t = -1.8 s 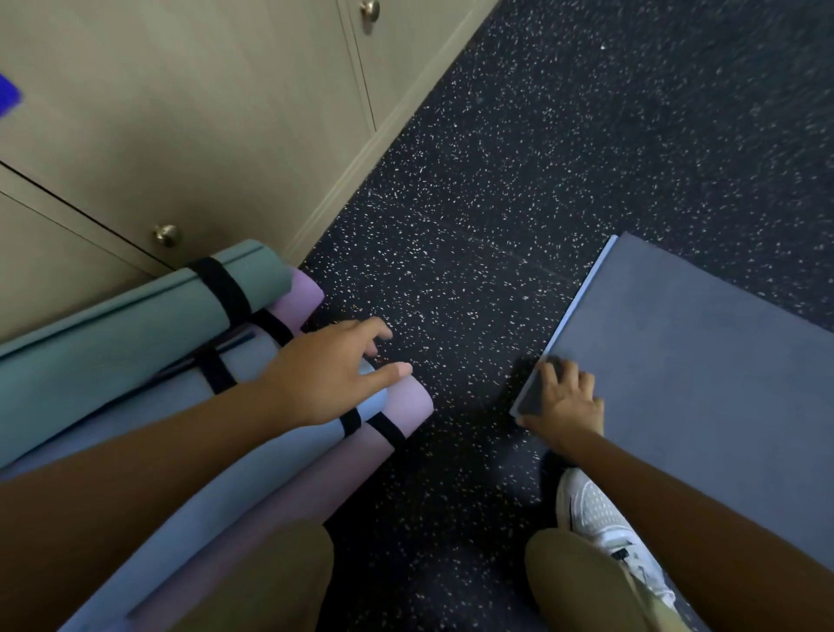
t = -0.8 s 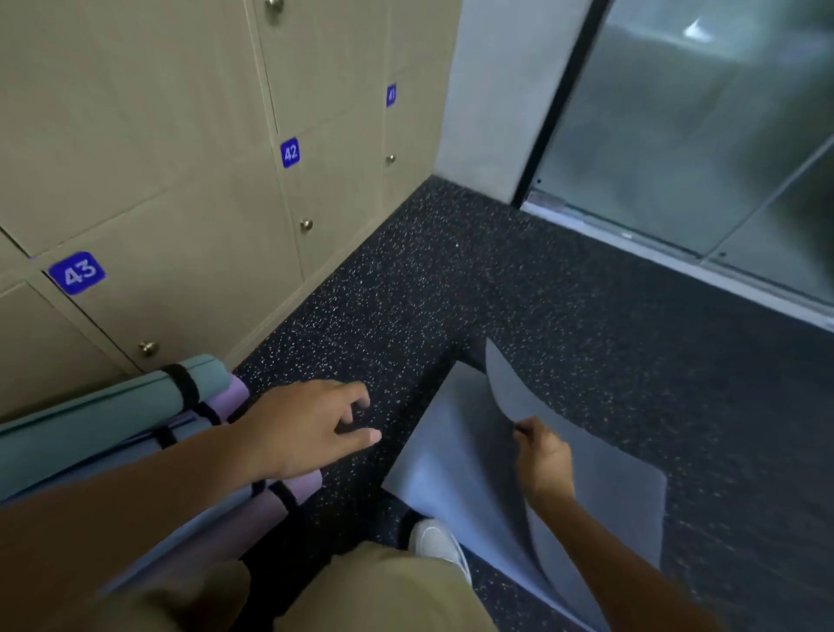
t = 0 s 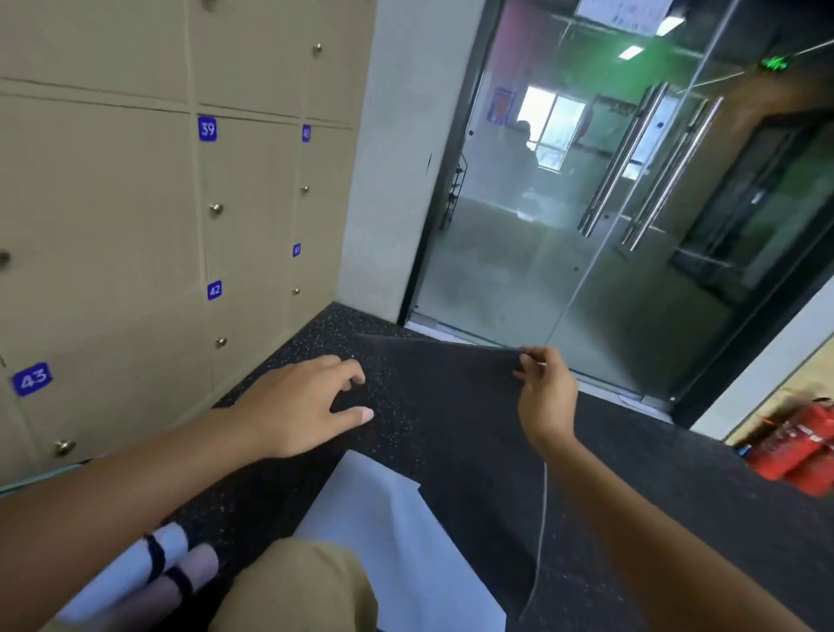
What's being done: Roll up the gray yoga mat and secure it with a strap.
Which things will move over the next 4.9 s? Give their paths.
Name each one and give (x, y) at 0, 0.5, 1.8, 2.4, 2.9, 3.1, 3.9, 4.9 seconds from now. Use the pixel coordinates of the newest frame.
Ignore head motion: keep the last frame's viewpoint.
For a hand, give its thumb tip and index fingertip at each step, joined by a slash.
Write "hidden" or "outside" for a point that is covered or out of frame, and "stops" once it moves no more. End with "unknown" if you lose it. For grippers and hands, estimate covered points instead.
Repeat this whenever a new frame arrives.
gray yoga mat: (463, 443) (395, 445) (154, 489) (36, 491) outside outside outside outside
left hand: (372, 411)/(367, 381) (322, 323)/(313, 296) (162, 348)/(152, 321) outside outside unknown
right hand: (528, 365)/(520, 359) (453, 265)/(446, 260) (232, 380)/(206, 381) (200, 331)/(171, 330) outside outside outside outside

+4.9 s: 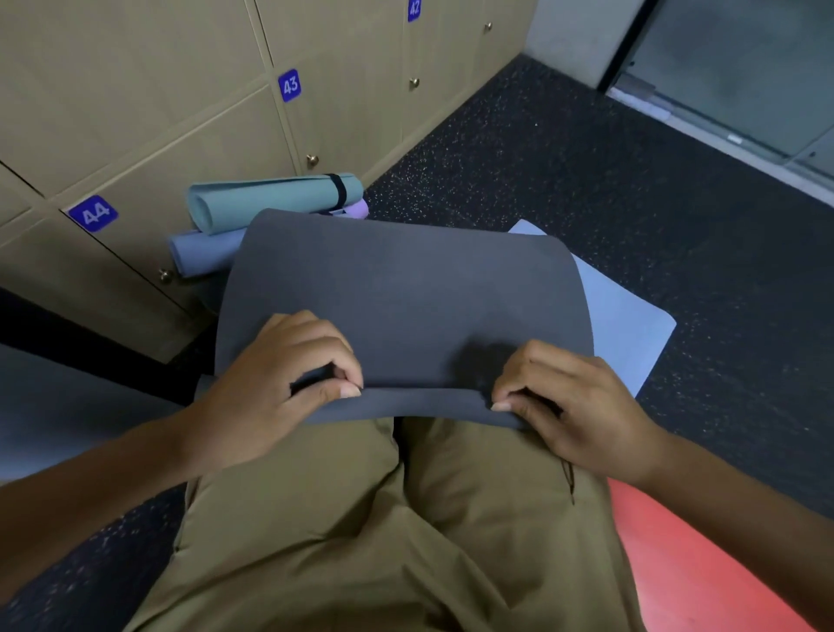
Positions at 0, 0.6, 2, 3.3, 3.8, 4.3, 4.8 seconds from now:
gray yoga mat: (410, 313) (402, 309) (409, 316) (406, 300) (404, 286) (398, 283) (404, 277)
left hand: (359, 378)/(353, 389) (353, 374)/(355, 379) (376, 398)/(349, 371) (382, 374)/(301, 330) (370, 350)/(325, 343) (361, 367)/(341, 338) (360, 326)/(345, 327)
right hand: (500, 388)/(497, 398) (484, 431)/(483, 388) (481, 412)/(505, 384) (478, 366)/(517, 359) (467, 345)/(496, 337) (464, 339)/(490, 336) (476, 335)/(499, 321)

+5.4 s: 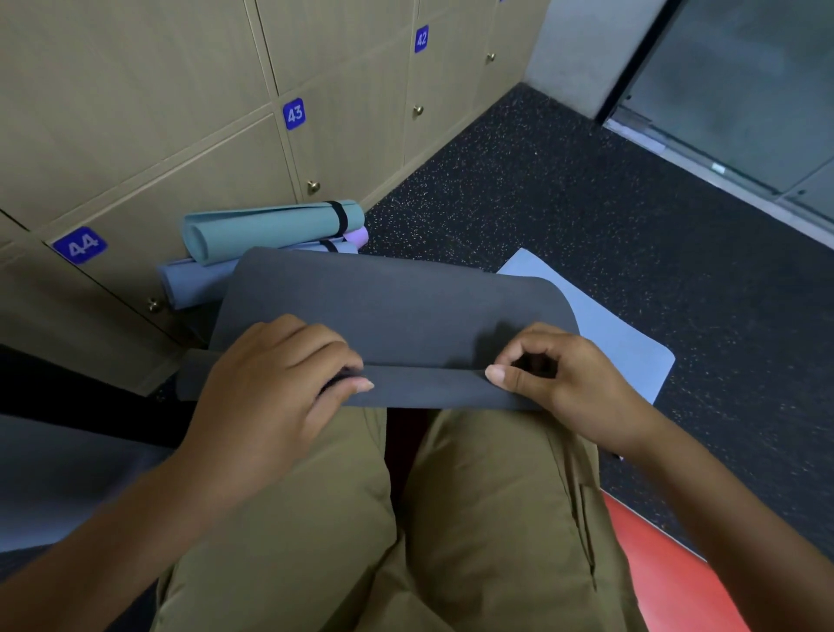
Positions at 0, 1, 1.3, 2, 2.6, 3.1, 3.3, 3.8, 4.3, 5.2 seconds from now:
gray yoga mat: (397, 332) (412, 318) (412, 314) (423, 302) (418, 292) (419, 283) (421, 278) (421, 269) (424, 260) (433, 252)
left hand: (369, 380)/(349, 375) (383, 327)/(368, 335) (389, 371)/(362, 324) (392, 309)/(388, 288) (397, 306)/(383, 284) (393, 270)/(391, 261) (404, 289)/(379, 262) (416, 264)/(384, 255) (406, 259)/(374, 245) (417, 275)/(383, 229)
right hand: (487, 377)/(497, 380) (481, 346)/(496, 348) (475, 336)/(492, 339) (482, 330)/(489, 321) (480, 295)/(492, 295) (484, 299)/(491, 276) (486, 278)/(480, 274) (481, 274)/(489, 255) (480, 247)/(484, 259) (458, 273)/(495, 242)

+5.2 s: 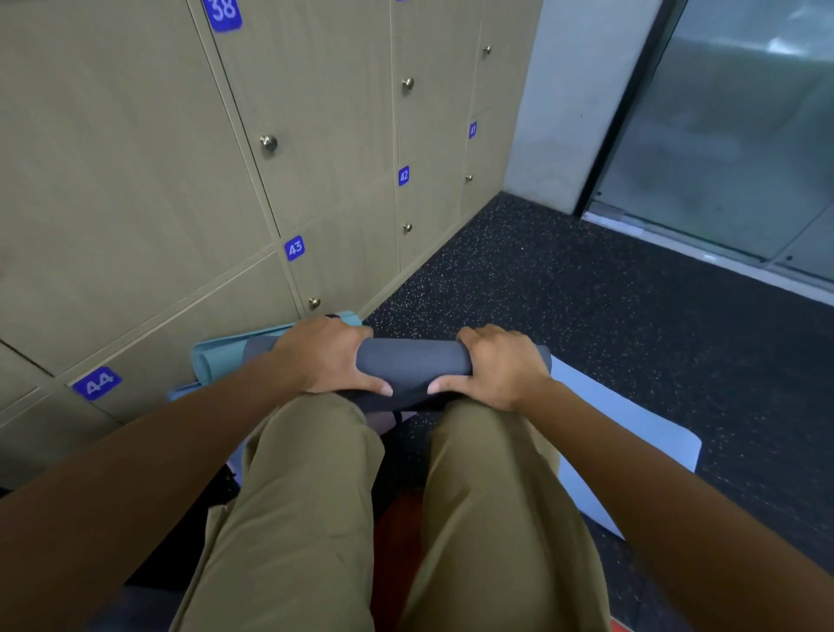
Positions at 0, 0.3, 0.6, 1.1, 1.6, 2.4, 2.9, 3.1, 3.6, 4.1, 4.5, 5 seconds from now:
gray yoga mat: (407, 365) (415, 331) (423, 369) (400, 616) (391, 630) (394, 592) (402, 552) (402, 543) (406, 514) (402, 498) (403, 468) (394, 451)
left hand: (392, 389)/(361, 347) (406, 354)/(363, 313) (406, 435)/(349, 342) outside outside outside/(391, 617) (391, 590)/(395, 564) outside/(405, 548) (392, 532)/(406, 515) (395, 559)/(394, 479) (403, 470)/(402, 460) (400, 494)/(385, 417)
right hand: (430, 384)/(467, 349) (452, 346)/(494, 302) (477, 407)/(536, 340) outside/(544, 629) outside outside/(462, 615) (469, 607)/(474, 572) (453, 554)/(470, 547) (452, 539)/(467, 532) (440, 476)/(462, 498) (454, 484)/(459, 456) (431, 412)/(446, 441)

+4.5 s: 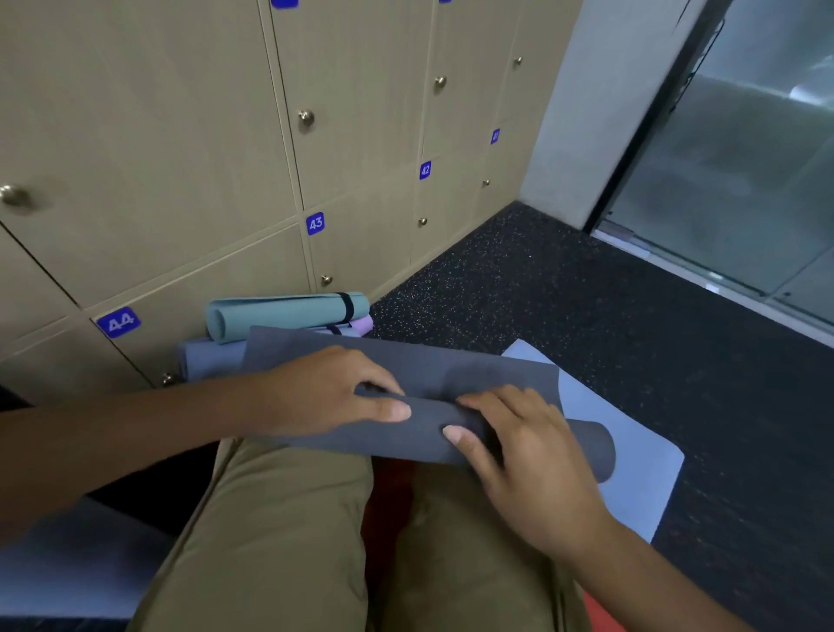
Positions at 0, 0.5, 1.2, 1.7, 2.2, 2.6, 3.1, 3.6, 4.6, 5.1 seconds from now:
gray yoga mat: (410, 410) (402, 398) (405, 368) (408, 351) (415, 339) (415, 339) (419, 314) (466, 393) (544, 433) (540, 431)
left hand: (410, 410)/(409, 406) (406, 431)/(396, 369) (422, 360)/(400, 365) (421, 397)/(405, 321) (435, 370)/(407, 332) (441, 363)/(412, 335) (514, 387)/(498, 331) (620, 480)/(582, 413) (714, 601)/(686, 494) (696, 591)/(665, 488)
right hand: (456, 424)/(461, 408) (440, 365)/(450, 396) (451, 377)/(457, 353) (449, 325)/(449, 346) (507, 339)/(518, 329) (514, 328)/(519, 336) (555, 325)/(545, 348) (708, 415)/(685, 401) outside outside

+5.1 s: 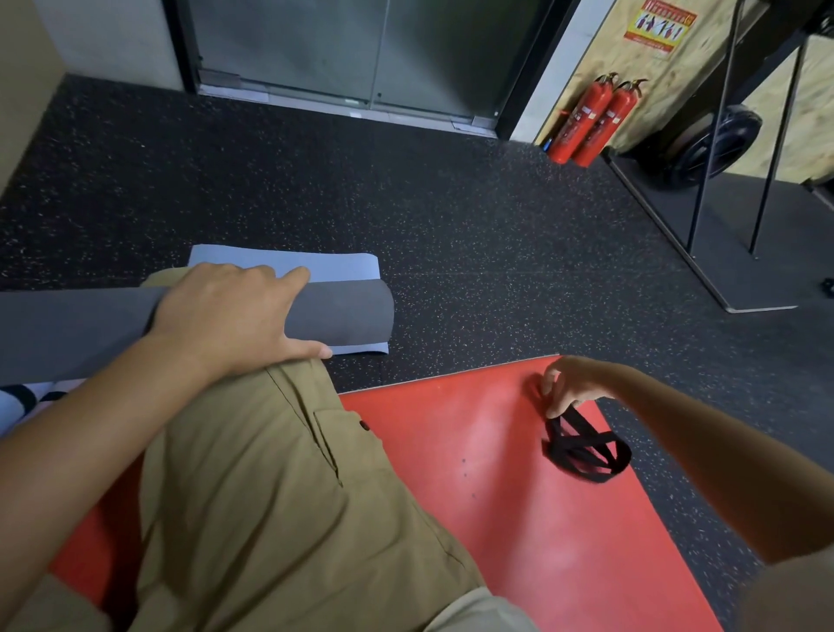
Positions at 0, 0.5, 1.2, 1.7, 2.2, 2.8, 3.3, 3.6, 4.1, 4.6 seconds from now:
gray yoga mat: (143, 326) (141, 327) (105, 340) (89, 346) (91, 346) (88, 341) (81, 344) (79, 344) (44, 356) (71, 345)
black elastic strap: (580, 440) (565, 408) (479, 377) (397, 334) (397, 321) (346, 297) (331, 309) (322, 310) (276, 307) (225, 279)
left hand: (336, 347)/(290, 294) (332, 347)/(285, 295) (321, 340)/(272, 289) (313, 337)/(262, 284) (314, 337)/(264, 283) (318, 342)/(262, 290) (305, 339)/(255, 295) (305, 337)/(255, 294) (290, 346)/(241, 294) (192, 369)/(153, 255)
right hand: (554, 422)/(550, 400) (549, 398)/(543, 378) (477, 350)/(478, 359) (398, 331)/(379, 302) (384, 305)/(376, 287) (317, 311)/(326, 271) (335, 334)/(310, 286) (317, 345)/(308, 284) (310, 331)/(303, 267) (275, 275)/(274, 217)

